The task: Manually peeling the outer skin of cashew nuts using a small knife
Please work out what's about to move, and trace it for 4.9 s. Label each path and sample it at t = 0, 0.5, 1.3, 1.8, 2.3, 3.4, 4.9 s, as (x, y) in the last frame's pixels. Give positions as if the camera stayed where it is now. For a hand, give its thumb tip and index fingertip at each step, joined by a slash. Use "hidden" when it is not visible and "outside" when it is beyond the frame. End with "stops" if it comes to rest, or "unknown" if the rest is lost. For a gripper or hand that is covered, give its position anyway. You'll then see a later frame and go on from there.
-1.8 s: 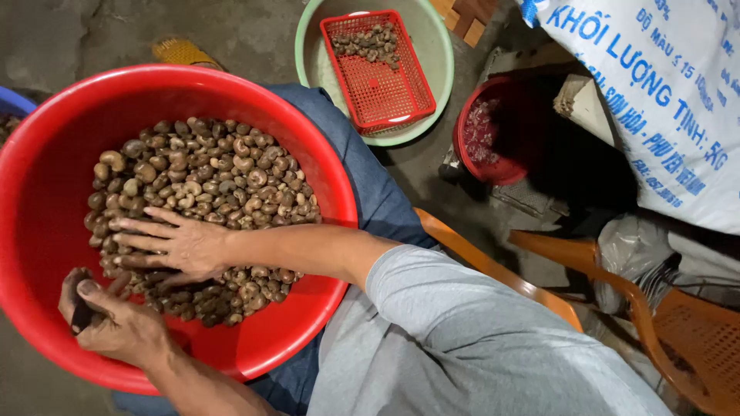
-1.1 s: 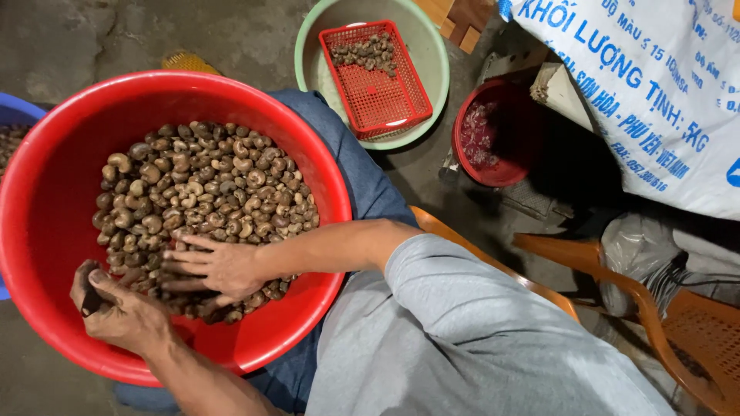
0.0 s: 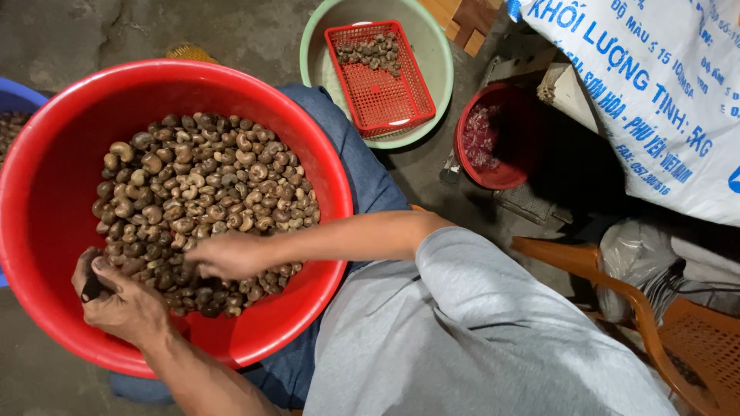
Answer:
small dark knife: (91, 285) (111, 241) (135, 232) (141, 230) (142, 229) (145, 229) (109, 253)
left hand: (92, 262)/(93, 253) (121, 223)/(139, 252) (144, 215)/(149, 205) (150, 214)/(162, 203) (155, 213)/(162, 204) (158, 213)/(163, 207) (124, 225)/(136, 219)
right hand: (205, 275)/(192, 277) (177, 206)/(175, 176) (175, 205)/(171, 167) (179, 211)/(173, 165) (178, 215)/(172, 167) (183, 211)/(180, 181) (208, 228)/(197, 223)

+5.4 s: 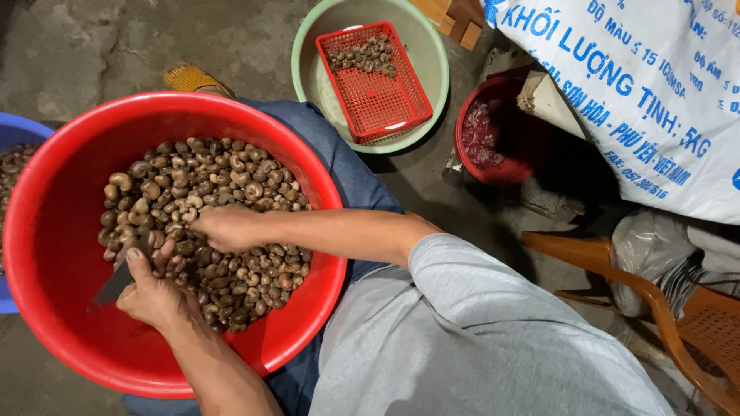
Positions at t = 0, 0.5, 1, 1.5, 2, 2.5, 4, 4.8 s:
small dark knife: (119, 277) (143, 262) (146, 261) (147, 261) (149, 260) (144, 259) (139, 266) (130, 268)
cashew nut: hidden (178, 223) (183, 223) (187, 223) (189, 224) (184, 224) (177, 229) (328, 64)
left hand: (137, 249)/(149, 242) (161, 242)/(166, 241) (167, 238)/(175, 238) (168, 240)/(169, 236) (169, 238)/(164, 235) (164, 239)/(170, 245) (157, 241)/(165, 239) (150, 241)/(154, 235)
right hand: (224, 241)/(198, 233) (182, 230)/(167, 214) (191, 235)/(176, 210) (192, 233)/(178, 198) (194, 233)/(174, 198) (185, 235)/(176, 208) (181, 237)/(175, 208) (321, 73)/(323, 62)

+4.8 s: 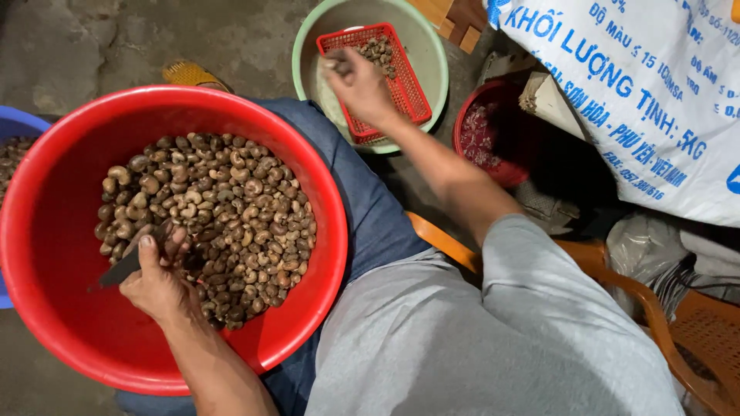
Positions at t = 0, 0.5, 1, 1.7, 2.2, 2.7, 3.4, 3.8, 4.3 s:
small dark knife: (127, 263) (117, 269) (112, 275) (107, 277) (124, 267) (128, 263) (123, 268) (129, 265) (129, 265)
left hand: (148, 237)/(152, 231) (140, 243)/(146, 238) (133, 246)/(145, 242) (124, 250)/(132, 240) (143, 242)/(142, 232) (148, 238)/(145, 232) (140, 243)/(144, 236) (149, 241)/(148, 237) (150, 240)/(150, 232)
right hand: (323, 72)/(325, 61) (218, 179)/(208, 193) (211, 255)/(188, 255) (177, 233)/(168, 227) (168, 221)/(155, 213) (167, 229)/(160, 215) (169, 233)/(162, 220) (170, 238)/(159, 216) (171, 242)/(162, 201)

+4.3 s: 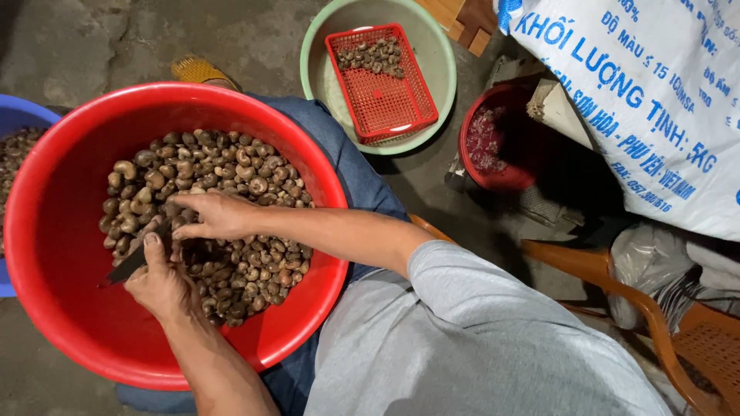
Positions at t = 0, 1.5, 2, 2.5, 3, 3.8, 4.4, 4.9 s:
small dark knife: (134, 259) (120, 267) (110, 282) (109, 265) (114, 268) (131, 260) stops
cashew nut: (177, 223) (191, 168) hidden hidden hidden hidden hidden hidden
left hand: (156, 234)/(156, 226) (135, 238)/(141, 234) (111, 252)/(136, 238) (120, 242)/(127, 230) (130, 242)/(142, 243) (150, 237)/(151, 229) (153, 235)/(153, 227) (154, 235)/(160, 226)
right hand: (176, 237)/(168, 196) (193, 180)/(184, 163) (338, 71)/(344, 57) (190, 204)/(176, 191) (175, 213)/(175, 185) (176, 221)/(163, 209) (171, 216)/(175, 189) (173, 223)/(169, 204)

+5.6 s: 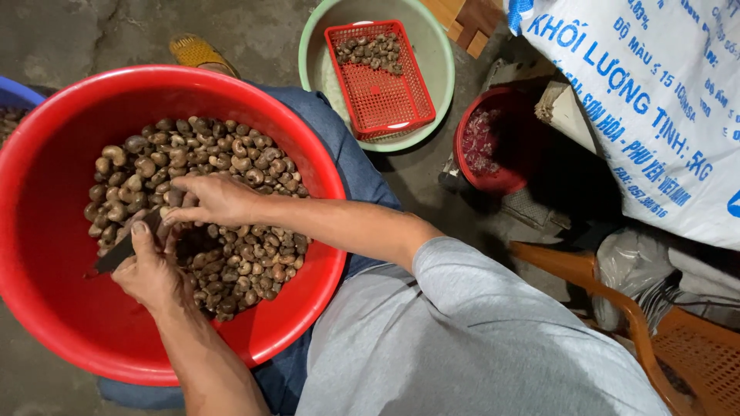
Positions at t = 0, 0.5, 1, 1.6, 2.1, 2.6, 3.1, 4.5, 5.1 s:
small dark knife: (123, 248) (124, 248) (120, 248) (107, 253) (95, 260) (94, 256) (123, 247) (109, 254) (104, 255)
cashew nut: (168, 213) (171, 211) (171, 206) (339, 53) hidden hidden hidden hidden hidden
cashew nut: hidden hidden hidden hidden hidden hidden (165, 204) (230, 103) hidden
left hand: (142, 223)/(156, 223) (145, 223)/(150, 217) (140, 225)/(144, 220) (129, 223)/(137, 216) (104, 234)/(118, 221) (112, 230)/(120, 215) (143, 222)/(143, 214) (127, 227)/(135, 220) (123, 228)/(142, 217)
right hand: (167, 222)/(172, 196) (170, 219)/(180, 206) (168, 216)/(169, 181) (338, 51)/(343, 55) (203, 147)/(210, 141) (197, 205)/(186, 197) (168, 214)/(163, 169) (228, 115)/(228, 107) (250, 110)/(252, 111)

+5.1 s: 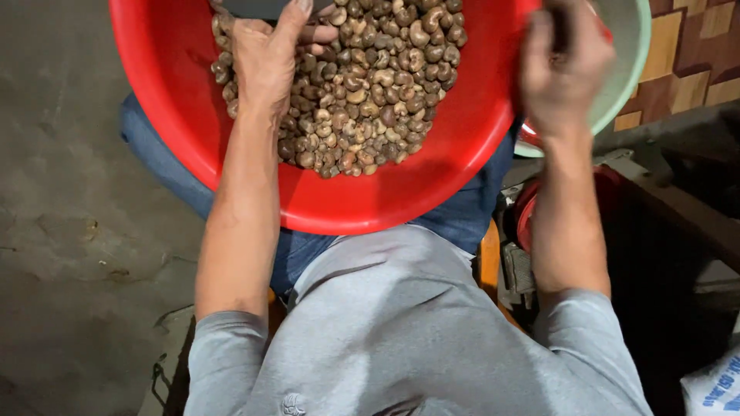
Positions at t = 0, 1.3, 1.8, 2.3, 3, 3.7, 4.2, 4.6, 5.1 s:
small dark knife: (260, 7) (283, 23) (275, 21) (268, 13) (265, 11) (268, 12) (280, 18) (286, 23) (301, 38)
cashew nut: hidden (342, 17) outside hidden hidden hidden hidden hidden hidden
cashew nut: hidden hidden hidden hidden hidden (362, 35) (338, 25) (348, 27) (344, 33)
left hand: (308, 1)/(321, 4) (327, 22)/(321, 13) (318, 16)/(312, 12) (306, 8)/outside (307, 6)/(306, 4) (311, 6)/(313, 10) (322, 15)/(328, 10) (324, 21)/(325, 10) (338, 33)/(344, 26)
right hand: (543, 15)/(539, 17) (348, 31)/outside (397, 12)/outside (620, 38)/(633, 26) (375, 45)/(380, 29) (373, 41)/(362, 16) (338, 31)/(346, 3) (347, 34)/(361, 6) (337, 49)/(356, 7)

